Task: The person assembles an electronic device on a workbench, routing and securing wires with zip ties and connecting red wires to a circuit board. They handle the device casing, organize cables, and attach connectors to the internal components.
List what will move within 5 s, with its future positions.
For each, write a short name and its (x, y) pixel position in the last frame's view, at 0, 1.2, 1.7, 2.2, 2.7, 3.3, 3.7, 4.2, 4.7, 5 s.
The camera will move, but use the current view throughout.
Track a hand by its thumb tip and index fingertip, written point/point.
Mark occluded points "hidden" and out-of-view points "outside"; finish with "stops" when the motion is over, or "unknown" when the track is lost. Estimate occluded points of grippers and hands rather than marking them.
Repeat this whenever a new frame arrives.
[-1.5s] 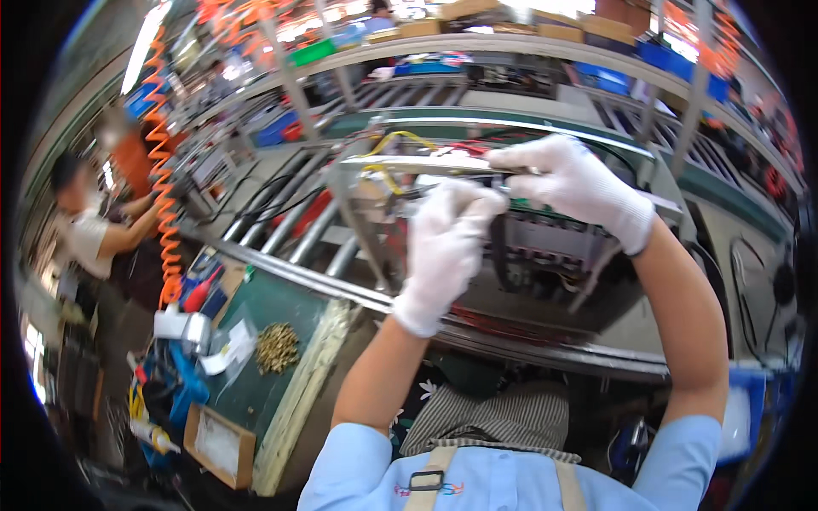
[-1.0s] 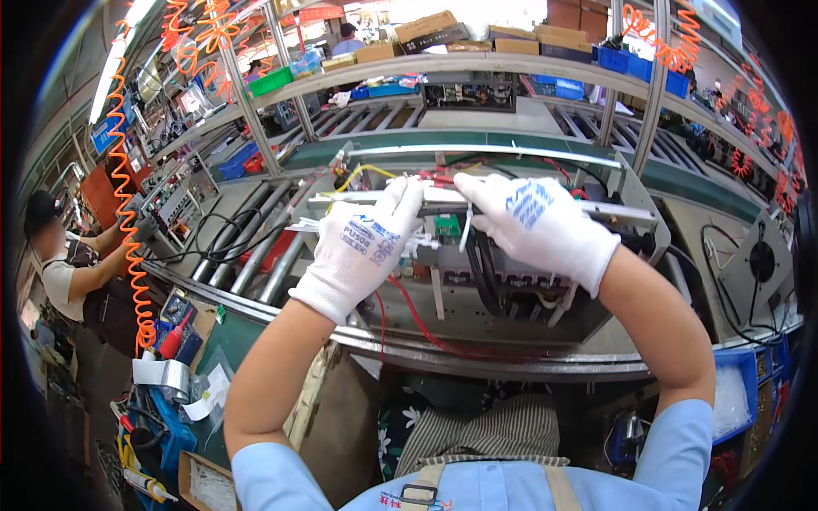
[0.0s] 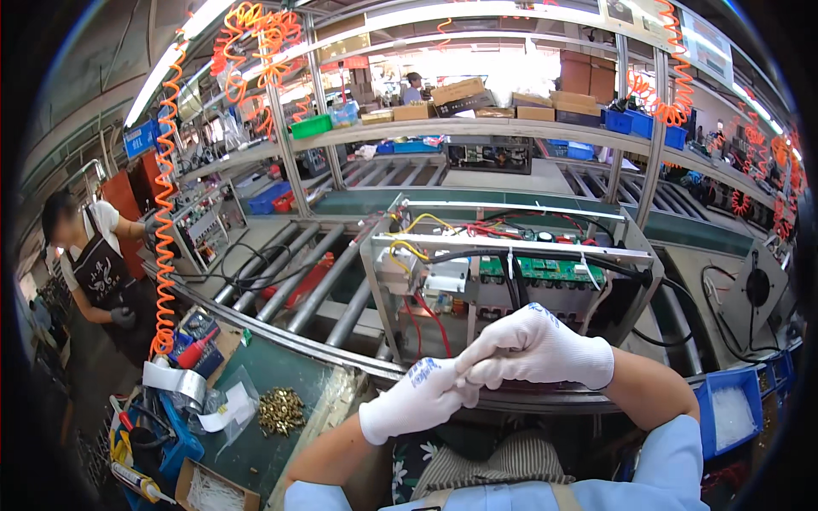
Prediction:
bunch of white zip ties: hidden hidden hidden hidden hidden hidden hidden hidden (370, 252) (386, 276)
red wire with white connector: (483, 230) (455, 189) (418, 181) (418, 218) stops
thick black cable: (492, 252) (492, 252) (492, 252) (492, 252) (492, 252) (443, 251) (446, 248) (438, 247) (428, 240) (431, 237)
left hand: (468, 392)/(491, 356) (399, 222)/(404, 223) (419, 239)/(440, 223) (431, 250)/(436, 237) (430, 259)/(436, 243) (418, 244)/(419, 230) (408, 247)/(417, 232) (397, 281)/(404, 277) (399, 249)/(408, 250) (416, 288)/(422, 281)
right hand: (474, 381)/(459, 373) (454, 221)/(439, 211) (429, 204)/(416, 201) (440, 203)/(428, 198) (425, 225)/(415, 225) (454, 264)/(435, 235) (456, 272)/(440, 248) (432, 271)/(441, 250) (428, 259)/(435, 249) (426, 258)/(427, 247)

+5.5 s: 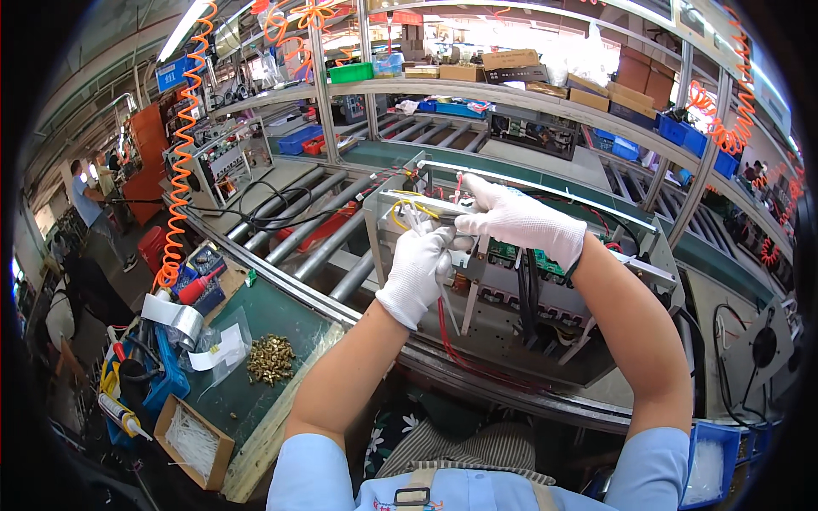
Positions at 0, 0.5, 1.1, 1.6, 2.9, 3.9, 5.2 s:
bunch of white zip ties: (414, 222) (407, 218) (375, 205) (388, 207) hidden hidden hidden
white zip tie: (422, 207) (426, 213) (422, 203) (438, 208) (443, 198) (419, 224) (441, 216)
thick black cable: (450, 224) (457, 221) (460, 211) (455, 216) (456, 217) hidden (495, 227)
left hand: (446, 225)/(454, 226) (445, 229)/(454, 233) (410, 215)/(430, 209) (428, 220)/(439, 229) (431, 197)/(431, 192) (385, 229)/(394, 222) (480, 426)/(486, 414)
right hand: (458, 224)/(456, 185) (460, 235)/(451, 200) (456, 235)/(442, 197) (456, 237)/(444, 196) (457, 236)/(443, 204) (501, 221)/(507, 164) (469, 463)/(484, 403)

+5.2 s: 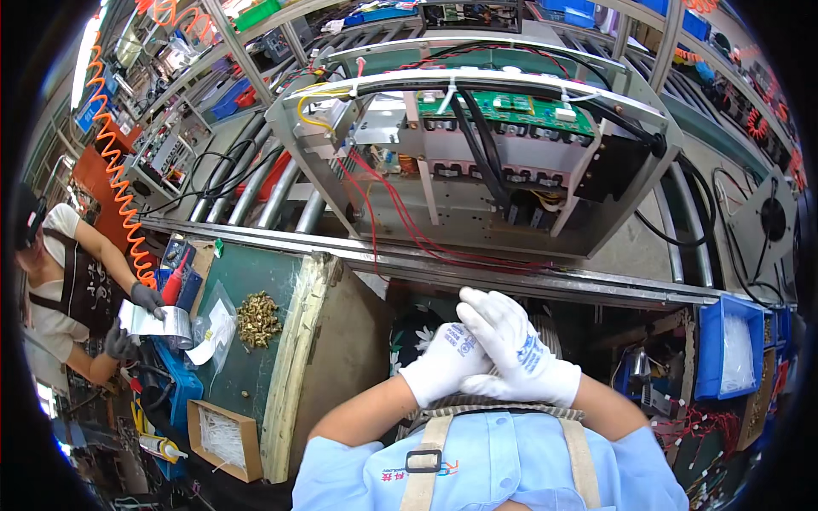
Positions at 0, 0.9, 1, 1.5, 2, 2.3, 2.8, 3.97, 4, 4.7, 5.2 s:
long red wire: (403, 211) (424, 234) (440, 242) (426, 264) (410, 245) (461, 239) (439, 263) (411, 256) (408, 254) (409, 218) (404, 219)
long red wire: (399, 218) (423, 237) (439, 244) (422, 266) (404, 252) (456, 243) (438, 267) (441, 275) (437, 276) (422, 273) (422, 273)
long red wire: (372, 217) (415, 233) (431, 241) (416, 267) (396, 259) (453, 247) (434, 272) (441, 281) (437, 281) (421, 282) (421, 282)
left hand: (484, 325)/(487, 310) (478, 293)/(492, 286) (520, 318)/(531, 314) (505, 403)/(529, 378) (505, 264)/(507, 249) (544, 279)/(547, 260) (527, 278)/(527, 257) (480, 192)/(474, 189) (484, 191)/(479, 186) (483, 165)/(479, 160) (481, 171)/(478, 163)
right hand: (477, 374)/(476, 299) (496, 337)/(490, 333) (524, 351)/(524, 354) (491, 248)/(510, 200) (498, 273)/(495, 230) (561, 260)/(549, 259) (548, 257)/(537, 252) (543, 258)/(537, 257) stops

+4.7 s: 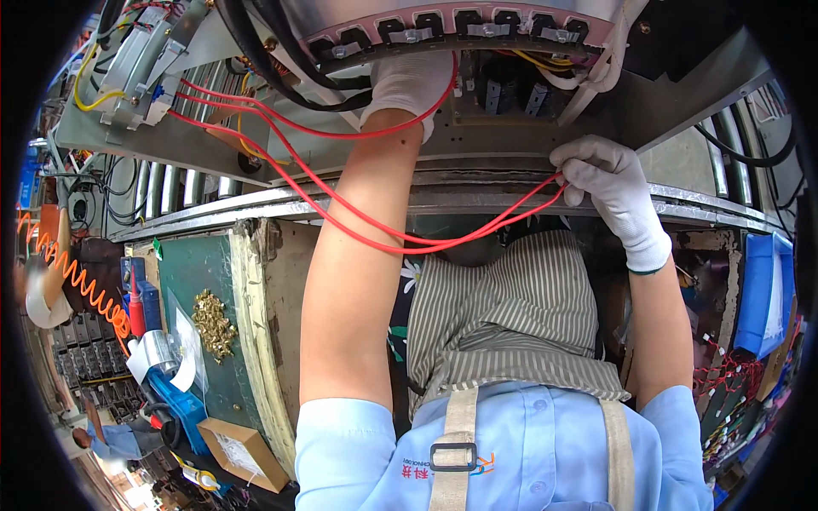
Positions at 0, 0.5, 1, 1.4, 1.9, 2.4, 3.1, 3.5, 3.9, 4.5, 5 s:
long red wire: (343, 135) (338, 137) (329, 148) (332, 142) (322, 133) stops
long red wire: (377, 226) (378, 223) (387, 210) (394, 217) (428, 241) (409, 254) (357, 158) (352, 155) (348, 142) (365, 123) (354, 132)
long red wire: (377, 247) (375, 251) (369, 258) (367, 262) (371, 248) (370, 279) (405, 183) (398, 187) (398, 188) (408, 177) (383, 223)
left hand: (446, 30)/(438, 25) (445, 40)/(438, 29) (439, 56)/(435, 43) (457, 46)/(442, 34) (500, 150)/(491, 121) (535, 174)/(531, 156) (453, 48)/(447, 41) (450, 49)/(442, 33) (448, 44)/(440, 29) (457, 39)/(450, 24) (558, 229)/(552, 184)
right hand: (566, 165)/(554, 159) (568, 166)/(555, 160) (565, 170)/(553, 164) (564, 172)/(552, 168) (586, 164)/(559, 153) (554, 152)/(545, 171) (550, 144)/(534, 145) (552, 142)/(536, 146) (554, 143)/(536, 147) (550, 138)/(534, 140) (617, 182)/(596, 160)

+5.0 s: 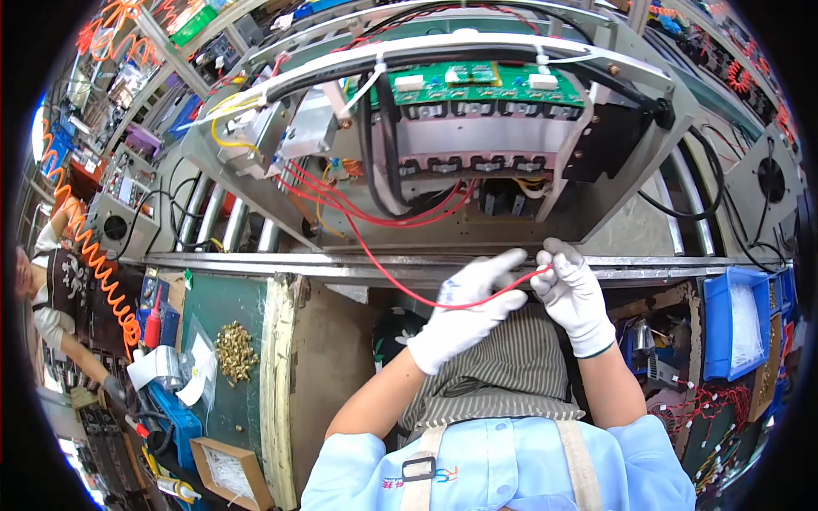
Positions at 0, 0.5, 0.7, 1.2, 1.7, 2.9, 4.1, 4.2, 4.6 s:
long red wire: (396, 284) (373, 275) (379, 261) (387, 253) (389, 244) (397, 216) (391, 232) stops
left hand: (516, 290)/(513, 261) (464, 199)/(465, 191) (468, 182)/(468, 172) (465, 178)/(466, 151) (472, 165)/(468, 139) (471, 147)/(460, 134) (459, 153)/(452, 136) (458, 153)/(451, 137) (453, 150)/(446, 133)
right hand: (562, 255)/(548, 242) (528, 236)/(521, 223) (532, 235)/(523, 224) (533, 238)/(524, 225) stops

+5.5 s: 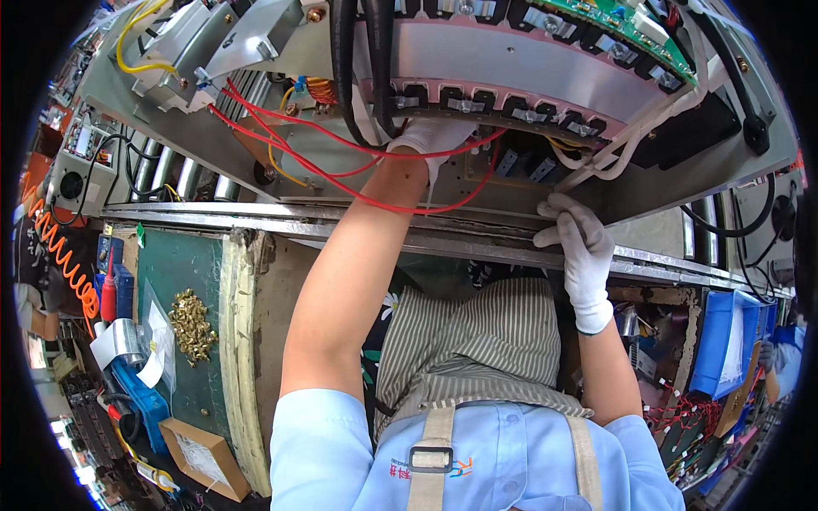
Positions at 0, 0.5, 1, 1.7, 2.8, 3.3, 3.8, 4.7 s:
long red wire: (377, 203) (383, 195) (374, 207) (390, 199) (384, 208) (382, 211) (373, 207) (332, 192)
left hand: (484, 102)/(474, 82) (477, 113)/(468, 93) (487, 111)/(479, 96) (496, 105)/(487, 73) (478, 114)/(472, 81) (472, 114)/(468, 82) (467, 115)/(466, 85) (447, 120)/(446, 92)
right hand: (562, 219)/(554, 200) (563, 217)/(553, 198) (558, 220)/(550, 202) (564, 219)/(554, 200) (560, 222)/(551, 205) (560, 225)/(550, 209) (559, 223)/(551, 205) (425, 211)/(432, 139)

